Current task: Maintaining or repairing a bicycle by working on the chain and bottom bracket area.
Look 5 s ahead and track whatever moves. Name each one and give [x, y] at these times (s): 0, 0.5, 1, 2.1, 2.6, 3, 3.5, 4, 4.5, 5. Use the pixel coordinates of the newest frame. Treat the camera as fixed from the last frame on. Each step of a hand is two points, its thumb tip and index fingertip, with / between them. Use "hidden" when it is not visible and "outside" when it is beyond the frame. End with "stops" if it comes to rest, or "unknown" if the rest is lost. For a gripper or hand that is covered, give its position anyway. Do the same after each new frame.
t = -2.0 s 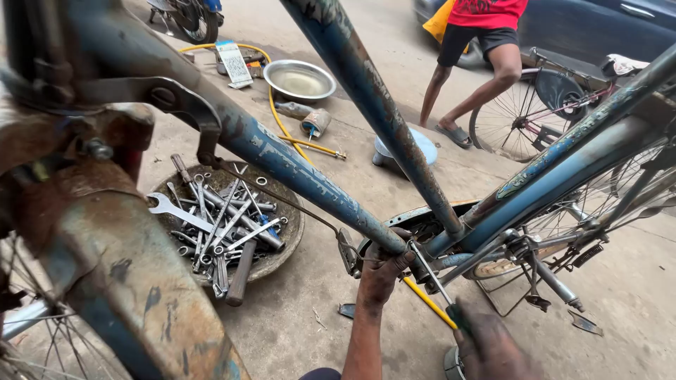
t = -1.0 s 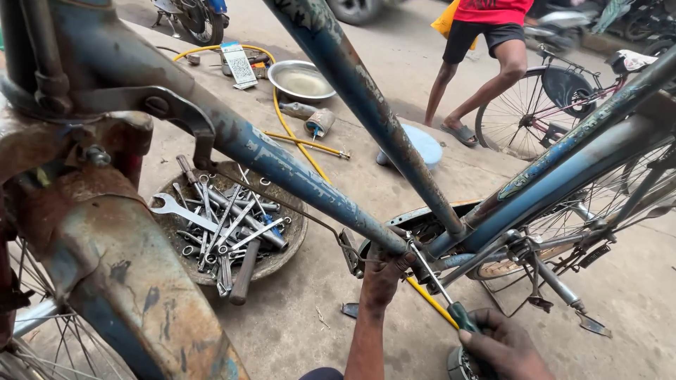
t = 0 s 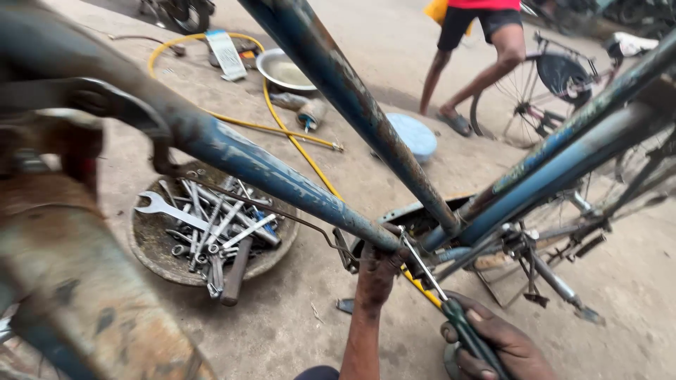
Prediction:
green-handled screwdriver: [447, 303] [451, 299] [417, 377] [406, 379] stops
grey cup of nuts and bolts: [458, 362] [458, 362] [458, 362] [458, 362] [462, 365] outside outside outside outside outside
perforated metal strip: hidden hidden hidden [468, 369] outside outside outside outside outside hidden
left hand: [406, 250]/[398, 231] [406, 238]/[385, 234] [403, 254]/[390, 240] [267, 231]/[279, 246] [273, 230]/[283, 228] [334, 279]/[336, 282] outside outside outside outside
right hand: [472, 319]/[446, 298] [464, 324]/[466, 301] [441, 357]/[440, 335] [494, 363]/[501, 363] [480, 377]/[474, 358] outside outside outside outside outside

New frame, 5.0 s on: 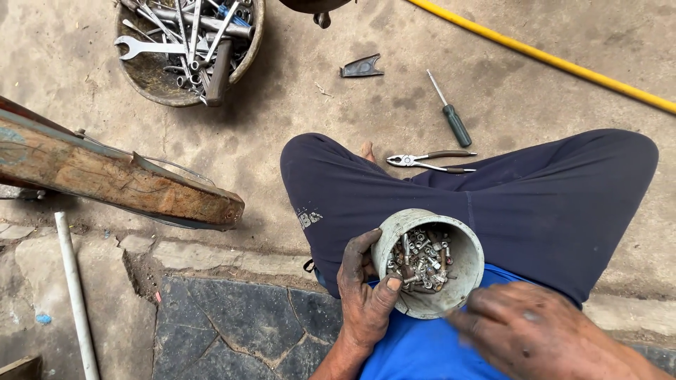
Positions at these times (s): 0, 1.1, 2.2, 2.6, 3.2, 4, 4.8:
perforated metal strip: hidden hidden hidden [413, 285] [408, 280] [431, 272] [446, 288]
left hand: [397, 281]/[381, 233] [396, 285]/[385, 232] [389, 275]/[383, 230] [388, 266]/[382, 229] [393, 268]/[386, 231] [378, 273]/[358, 226] [384, 286]/[360, 237]
right hand: [484, 346]/[461, 312] [452, 302]/[425, 273] [433, 278]/[418, 253] [417, 258]/[410, 242] [415, 262]/[411, 240] [544, 242]/[536, 245] [462, 347]/[425, 305]

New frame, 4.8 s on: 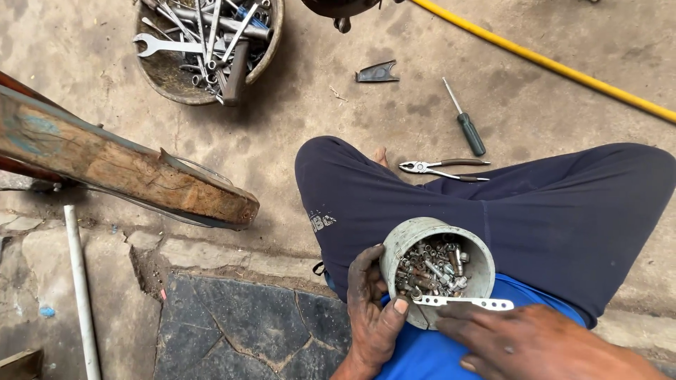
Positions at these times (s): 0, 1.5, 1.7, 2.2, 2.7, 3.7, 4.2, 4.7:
grey cup of nuts and bolts: [437, 271] [447, 279] [448, 280] [444, 279] [448, 277] [423, 269] [435, 261] [441, 260]
perforated metal strip: [463, 303] hidden hidden [444, 306] [445, 302] [447, 294] [462, 284] [465, 285]
left hand: [404, 298]/[378, 247] [415, 317]/[389, 255] [414, 317]/[389, 256] [408, 313]/[385, 254] [419, 315]/[380, 248] [390, 298]/[364, 241] [411, 287]/[371, 235] [414, 289]/[372, 234]
right hand: [479, 365]/[442, 320] [466, 332]/[429, 303] [464, 335]/[430, 303] [486, 376]/[462, 328] [464, 357]/[434, 322] [538, 235]/[505, 229] [629, 201]/[523, 209] [506, 261]/[511, 227]

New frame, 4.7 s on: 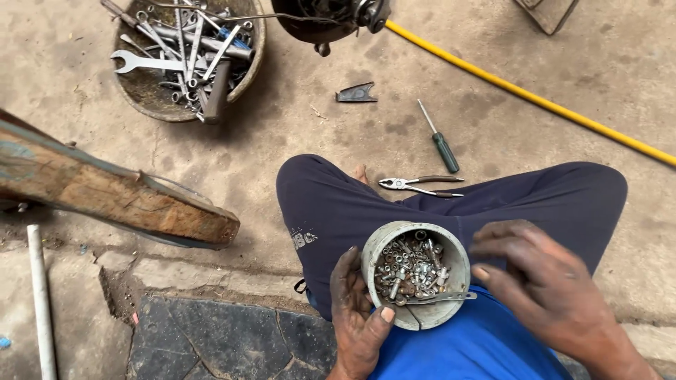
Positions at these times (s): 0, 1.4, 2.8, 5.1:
grey cup of nuts and bolts: [416, 274] [421, 281] [417, 278] [418, 220]
perforated metal strip: [439, 299] [452, 263] [467, 252] [476, 205]
left hand: [391, 304]/[350, 249] [394, 331]/[367, 240] [409, 337]/[374, 241] [406, 247]/[381, 198]
right hand: [477, 274]/[481, 242] [461, 333]/[434, 301] [433, 286]/[421, 263] [428, 231]/[424, 212]

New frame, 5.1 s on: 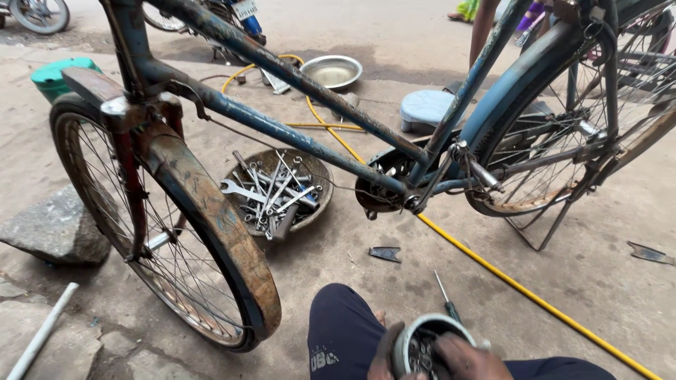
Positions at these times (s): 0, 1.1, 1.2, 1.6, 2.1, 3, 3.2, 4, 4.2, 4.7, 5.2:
grey cup of nuts and bolts: [433, 350] [422, 281] [421, 290] stops
perforated metal strip: [482, 346] [437, 279] hidden hidden hidden hidden hidden hidden hidden [427, 280] [427, 280]
left hand: [422, 370]/[402, 326] [413, 282]/[401, 273] [418, 271]/[401, 263] [477, 295]/[480, 283] [404, 261]/[398, 257] [393, 251]/[391, 247] [396, 253]/[391, 248] [395, 254]/[390, 248] [394, 254]/[390, 248] [394, 238]/[376, 228] [367, 204]/[378, 203]
right hand: [441, 364]/[438, 345] [487, 288]/[483, 279] [485, 289]/[482, 278] [484, 301]/[498, 267] [450, 289]/[449, 286] [420, 288]/[431, 291] [422, 288]/[426, 289] [408, 291]/[408, 290] [406, 292]/[408, 292] [423, 269]/[420, 264] [372, 156]/[366, 150]

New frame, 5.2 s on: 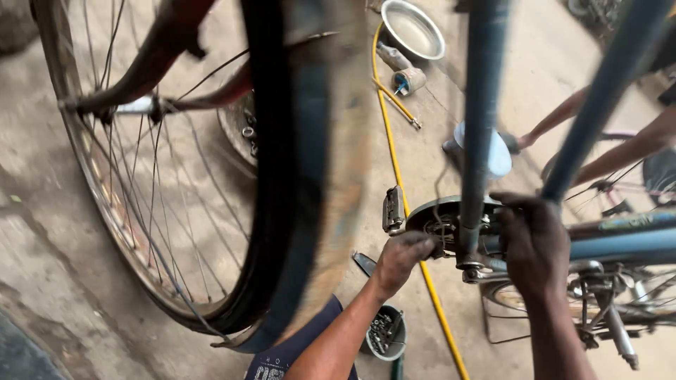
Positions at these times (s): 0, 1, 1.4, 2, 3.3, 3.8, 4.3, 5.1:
left hand: [429, 241]/[433, 243] [402, 222]/[445, 224] [401, 207]/[464, 213] [441, 227]/[439, 230] [463, 210]/[462, 199] [493, 211]/[493, 205] [477, 211]/[479, 205] [495, 207]/[496, 196]
right hand: [506, 212]/[503, 199] [459, 193]/[458, 194] [459, 200]/[462, 195] [501, 230]/[504, 227] unknown

